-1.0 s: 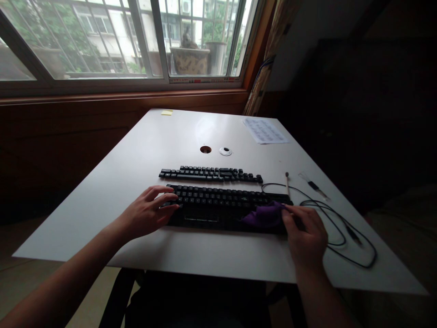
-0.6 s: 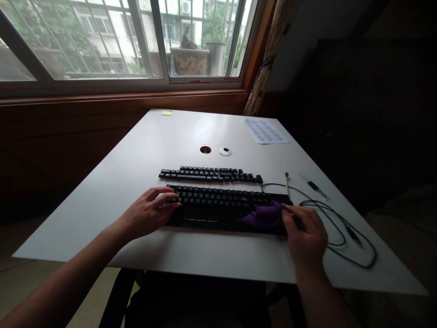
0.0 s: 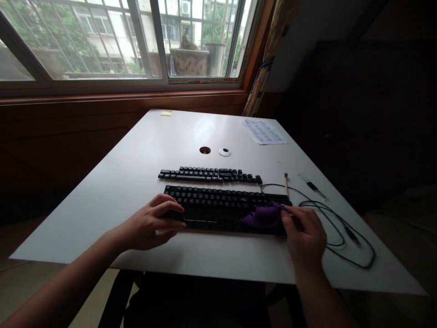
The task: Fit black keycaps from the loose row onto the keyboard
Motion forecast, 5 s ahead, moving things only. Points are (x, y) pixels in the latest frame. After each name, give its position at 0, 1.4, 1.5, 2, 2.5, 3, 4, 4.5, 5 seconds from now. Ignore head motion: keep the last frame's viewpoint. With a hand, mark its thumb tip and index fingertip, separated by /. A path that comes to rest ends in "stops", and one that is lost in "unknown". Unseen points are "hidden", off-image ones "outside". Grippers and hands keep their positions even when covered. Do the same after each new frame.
left hand: (173, 226)/(184, 226) (163, 214)/(173, 212) (160, 208)/(169, 201) (158, 206)/(169, 198) (170, 216)/(184, 207) (167, 196)/(175, 192) (178, 172)/(181, 168) (178, 171)/(181, 167) (182, 167)/(183, 168)

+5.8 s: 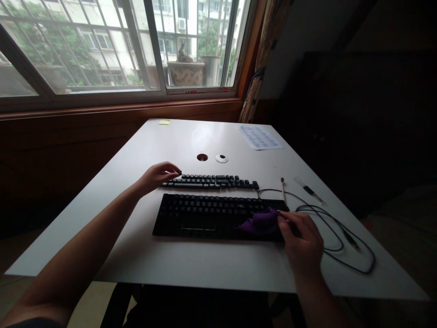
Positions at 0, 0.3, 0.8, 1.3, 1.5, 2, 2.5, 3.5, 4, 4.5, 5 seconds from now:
purple cloth: (260, 223) (261, 223) (261, 223) (261, 223) (261, 223) (261, 224) (261, 223) (260, 224) (230, 222) (204, 218) (207, 219)
black keycap: (180, 174) (184, 194) (180, 205) (181, 212) (182, 214) (168, 202) (170, 206) (182, 214) (192, 218) (200, 221) (201, 222)
left hand: (179, 175)/(179, 173) (182, 197)/(185, 193) (180, 208)/(183, 205) (180, 214)/(181, 211) (180, 216)/(182, 213) (169, 204)/(169, 202) (170, 208)/(171, 206) (182, 216)/(183, 214) (190, 221)/(192, 218) (199, 225)/(201, 222) (201, 225)/(202, 223)
right hand: (280, 218)/(279, 214) (279, 218)/(278, 214) (278, 217)/(277, 214) (277, 218)/(277, 214) (278, 218)/(278, 214) (278, 218)/(277, 214) (278, 218)/(277, 214) (276, 218)/(275, 214) (239, 221)/(236, 217) (209, 224)/(202, 219) (208, 228)/(203, 222)

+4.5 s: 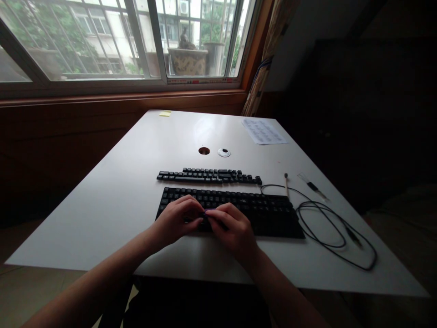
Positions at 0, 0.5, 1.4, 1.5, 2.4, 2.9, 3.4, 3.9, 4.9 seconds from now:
purple cloth: (207, 212) (209, 213) (209, 211) (208, 211) (211, 216) (213, 214) (256, 207) (314, 206) (303, 204)
black keycap: (203, 216) (204, 217) (205, 216) (204, 216) (204, 218) (195, 211) (181, 205) (184, 208) (186, 209)
left hand: (201, 219)/(203, 216) (203, 219)/(204, 217) (202, 219)/(204, 215) (202, 219)/(204, 215) (204, 221)/(203, 218) (194, 215)/(195, 210) (179, 207)/(180, 204) (182, 210)/(184, 207) (183, 210)/(185, 208)
right hand: (212, 218)/(205, 213) (211, 222)/(205, 217) (212, 222)/(208, 215) (210, 222)/(207, 214) (212, 224)/(207, 222) (218, 220)/(213, 217) (269, 199)/(273, 195) (321, 195)/(333, 191) (316, 198)/(314, 193)

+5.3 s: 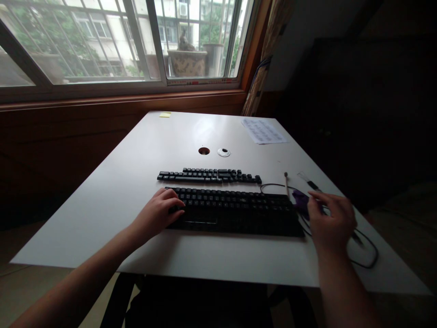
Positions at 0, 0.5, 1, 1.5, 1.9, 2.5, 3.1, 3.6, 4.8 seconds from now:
right hand: (312, 197)/(310, 192) (309, 198)/(307, 194) (305, 198)/(302, 195) stops

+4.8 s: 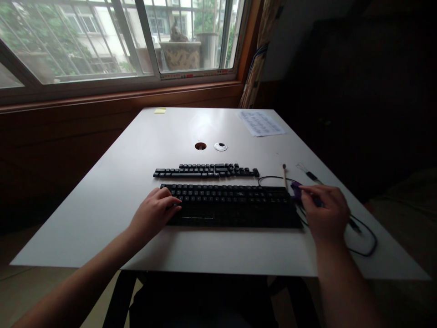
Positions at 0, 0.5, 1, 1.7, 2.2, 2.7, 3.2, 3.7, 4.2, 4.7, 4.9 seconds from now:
left hand: (179, 206)/(180, 204) (179, 206)/(180, 204) (180, 205)/(181, 204) (178, 207)/(183, 201) (176, 208)/(179, 199) (158, 205)/(162, 198) (156, 207)/(161, 199) stops
right hand: (303, 191)/(301, 188) (304, 191)/(300, 188) (303, 192)/(299, 188) (251, 201)/(242, 199) (186, 209)/(184, 204) (185, 212)/(185, 208) (184, 208)/(181, 205) stops

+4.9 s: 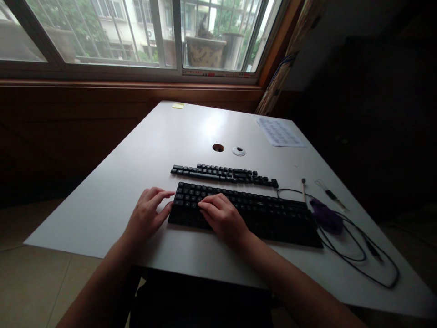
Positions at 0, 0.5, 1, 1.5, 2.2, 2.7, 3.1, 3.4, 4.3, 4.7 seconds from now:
left hand: (172, 203)/(176, 194) (181, 217)/(195, 205) (180, 215)/(193, 204) (173, 205)/(183, 196) stops
right hand: (204, 210)/(196, 207) (203, 211)/(202, 204) (205, 208)/(205, 202) (203, 210)/(198, 211) (204, 209)/(200, 212) (204, 209)/(199, 211) (201, 214)/(198, 212) (201, 214)/(199, 213) (204, 222)/(201, 217) (203, 223)/(200, 219)

